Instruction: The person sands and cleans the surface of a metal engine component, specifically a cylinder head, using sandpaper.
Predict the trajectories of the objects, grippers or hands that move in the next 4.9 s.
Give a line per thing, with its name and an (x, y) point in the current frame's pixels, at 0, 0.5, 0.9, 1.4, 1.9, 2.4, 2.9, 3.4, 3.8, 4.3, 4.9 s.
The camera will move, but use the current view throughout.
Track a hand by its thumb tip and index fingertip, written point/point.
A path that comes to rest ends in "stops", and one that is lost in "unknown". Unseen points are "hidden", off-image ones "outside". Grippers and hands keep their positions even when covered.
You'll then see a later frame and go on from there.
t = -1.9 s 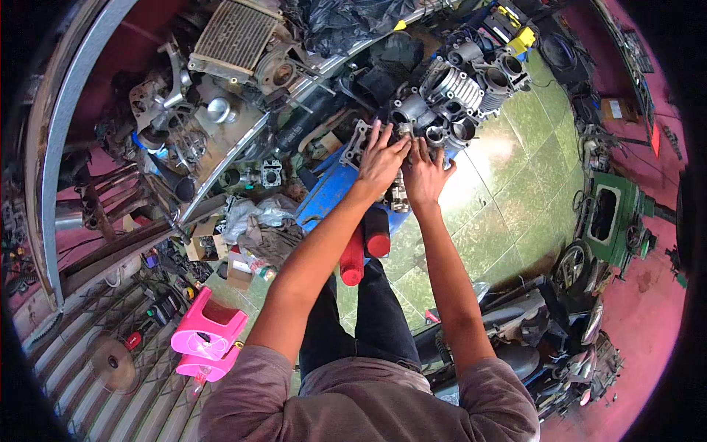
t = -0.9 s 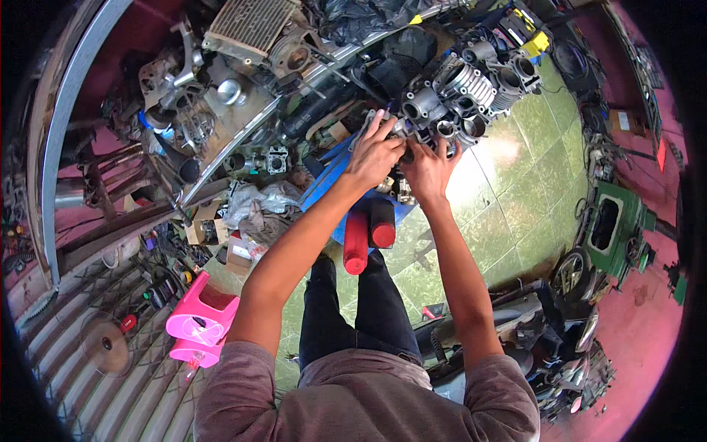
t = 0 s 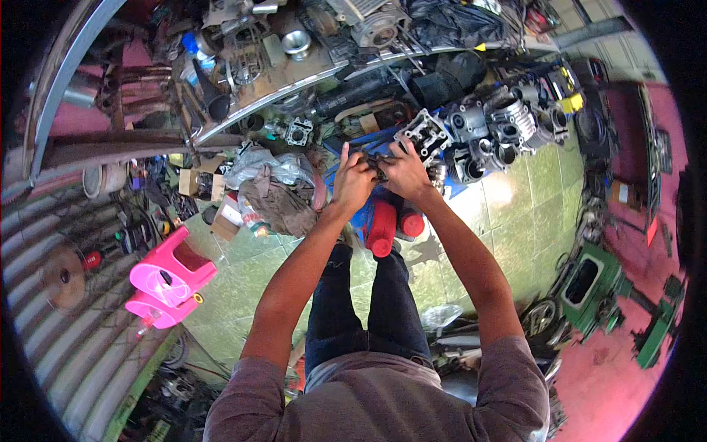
silver cylinder head: (425, 136) (425, 136) (425, 136) (419, 141) (426, 137) (423, 139) (419, 136) (421, 124) (435, 118) outside hidden
small dark carburetor: (374, 167) (365, 177) (368, 180) stops
left hand: (374, 180)/(373, 176) (368, 190)/(368, 185) (374, 192)/(374, 184) (401, 157)/(391, 140) (420, 160)/(408, 127) (408, 154)/(409, 127) (405, 155)/(409, 126) (405, 145)/(413, 113) (411, 144)/(422, 100) (347, 66)/outside unknown
right hand: (384, 181)/(382, 167) (377, 185)/(374, 174) (380, 188)/(378, 175) (416, 160)/(399, 136) (442, 136)/(417, 123) (438, 136)/(414, 118) (437, 140)/(416, 117) (442, 127)/(425, 103) (458, 123)/(442, 89) (469, 24)/outside unknown

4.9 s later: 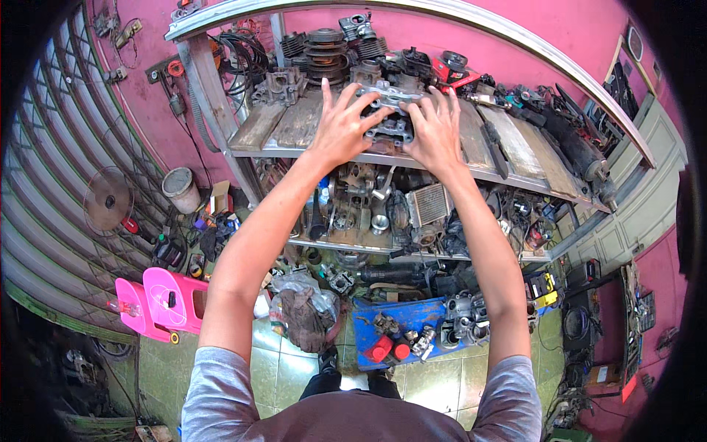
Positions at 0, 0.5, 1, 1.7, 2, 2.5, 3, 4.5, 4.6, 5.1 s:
silver cylinder head: (389, 112) (384, 110) (388, 113) (385, 112) (386, 112) (383, 112) (384, 111) (374, 120) (372, 122) (379, 121)
long dark wooden brush: (495, 150) (495, 150) (495, 150) (495, 150) (495, 150) (492, 144) (482, 137) (388, 104) (383, 107) (380, 144)
left hand: (368, 141)/(393, 112) (361, 135)/(384, 109) (378, 126)/(370, 90) (379, 118)/(360, 90) (379, 118)/(360, 89) (377, 118)/(358, 90) (380, 118)/(361, 91) (371, 135)/(349, 106) (369, 137)/(348, 108) (366, 138)/(350, 109)
right hand: (409, 138)/(405, 106) (400, 136)/(394, 105) (402, 139)/(397, 115) (423, 138)/(430, 120) (492, 158)/(503, 156) (497, 166)/(508, 158) (487, 157)/(502, 147) (397, 143)/(405, 113) (391, 147)/(396, 116) (381, 183)/(392, 153)

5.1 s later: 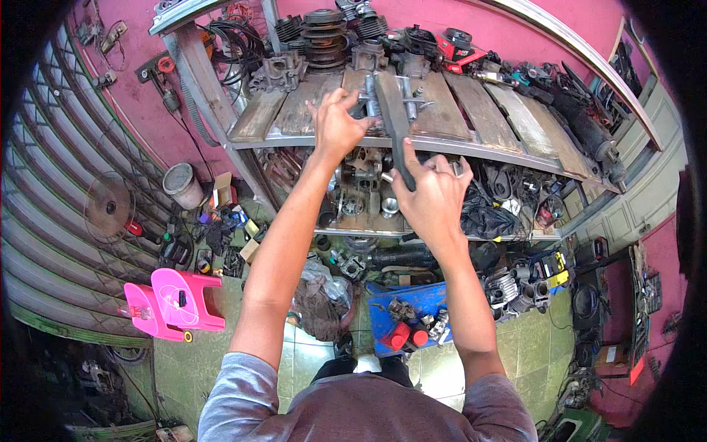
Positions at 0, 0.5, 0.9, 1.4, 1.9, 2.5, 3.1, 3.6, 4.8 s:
long dark wooden brush: (397, 128) (399, 130) (398, 124) (399, 93) (384, 109) (397, 103) (384, 120) (405, 128) (402, 124)
right hand: (397, 170)/(407, 137) (404, 170)/(413, 139) (400, 166)/(409, 132) (395, 142)/(406, 114) (387, 157)/(396, 128) (396, 148)/(404, 118) (388, 165)/(396, 136) (404, 170)/(413, 138) (407, 165)/(416, 134)

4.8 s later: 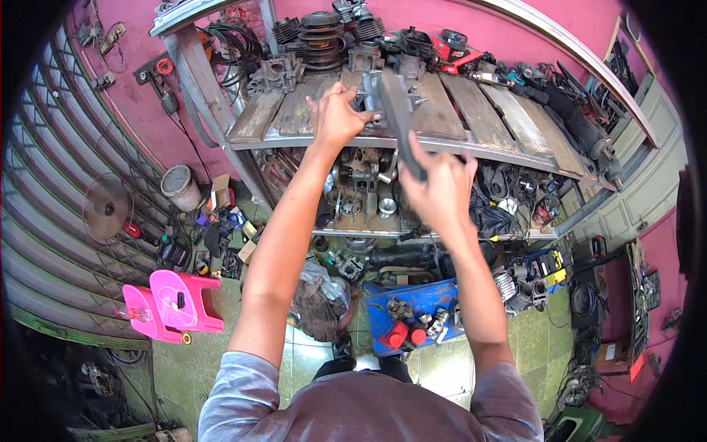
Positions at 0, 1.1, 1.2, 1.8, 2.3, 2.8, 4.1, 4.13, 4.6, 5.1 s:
long dark wooden brush: (400, 123) (406, 124) (413, 120) (424, 97) (404, 115) (400, 106) (403, 97) (400, 104) (405, 125) (422, 112)
left hand: (381, 119)/(355, 91) (380, 118)/(357, 91) (383, 118)/(359, 91) (383, 116)/(359, 90) (381, 117)/(357, 92) (382, 115)/(361, 91) (385, 117)/(361, 90) (383, 117)/(360, 91) (384, 117)/(358, 90) (388, 107)/(369, 80)
right hand: (405, 165)/(414, 134) (410, 164)/(417, 137) (417, 157)/(425, 130) (421, 139)/(430, 115) (404, 154)/(413, 125) (404, 142)/(412, 114) (399, 138)/(410, 112) (396, 145)/(406, 117) (406, 165)/(416, 136) (415, 149)/(426, 125)

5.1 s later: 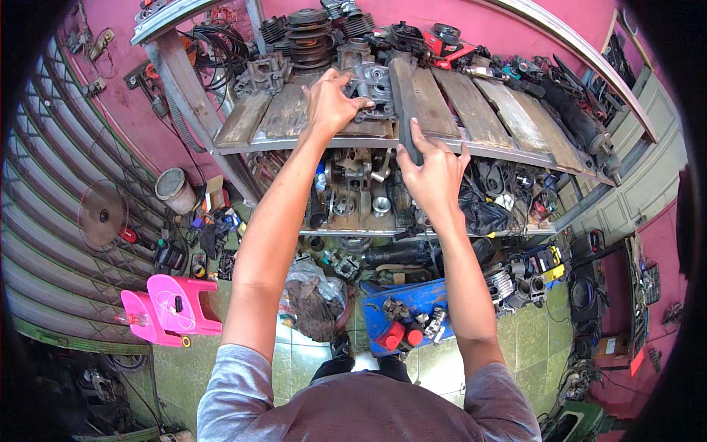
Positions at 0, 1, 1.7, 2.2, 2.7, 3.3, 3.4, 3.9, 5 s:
silver cylinder head: (372, 91) (370, 93) (359, 104) (360, 102) (361, 103) (365, 103) (361, 104) (373, 102) (369, 93)
long dark wooden brush: (407, 109) (397, 97) (387, 112) (387, 110) (390, 110) (392, 113) (387, 113) (399, 122) (398, 108)
left hand: (372, 105)/(351, 78) (356, 94)/(344, 89) (354, 128)/(339, 116) (355, 125)/(334, 106) (356, 116)/(338, 84) (360, 127)/(342, 79) (357, 127)/(340, 81) (361, 127)/(356, 70) (348, 121)/(353, 68)
right hand: (401, 149)/(412, 122) (391, 133)/(400, 109) (384, 149)/(394, 122) (385, 152)/(395, 124) (387, 152)/(396, 125) (389, 157)/(396, 128) (387, 157)/(395, 128) (392, 166)/(402, 136) (390, 153)/(403, 123)

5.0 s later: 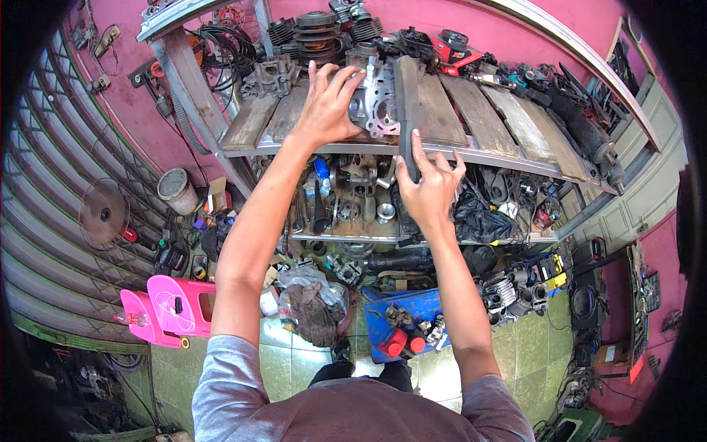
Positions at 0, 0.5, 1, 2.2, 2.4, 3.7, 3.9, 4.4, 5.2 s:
silver cylinder head: (379, 99) (361, 103) (364, 102) (369, 97) (362, 94) (365, 94) (360, 97) stops
long dark wooden brush: (409, 116) (373, 121) (359, 101) (356, 139) (349, 127) (363, 144) (367, 107) (378, 102) (370, 102)
left hand: (357, 127)/(365, 74) (342, 131)/(329, 81) (344, 128)/(329, 78) (340, 115)/(331, 72) (340, 121)/(328, 73) (344, 122)/(330, 74) (344, 126)/(330, 76) (348, 126)/(329, 74) (342, 120)/(329, 72)
right hand: (400, 161)/(414, 131) (370, 167)/(378, 136) (361, 145)/(366, 114) (357, 184)/(361, 152) (356, 174)/(360, 144) (366, 182)/(369, 153) (369, 155)/(374, 123) (373, 152)/(382, 122) (365, 149)/(375, 117)

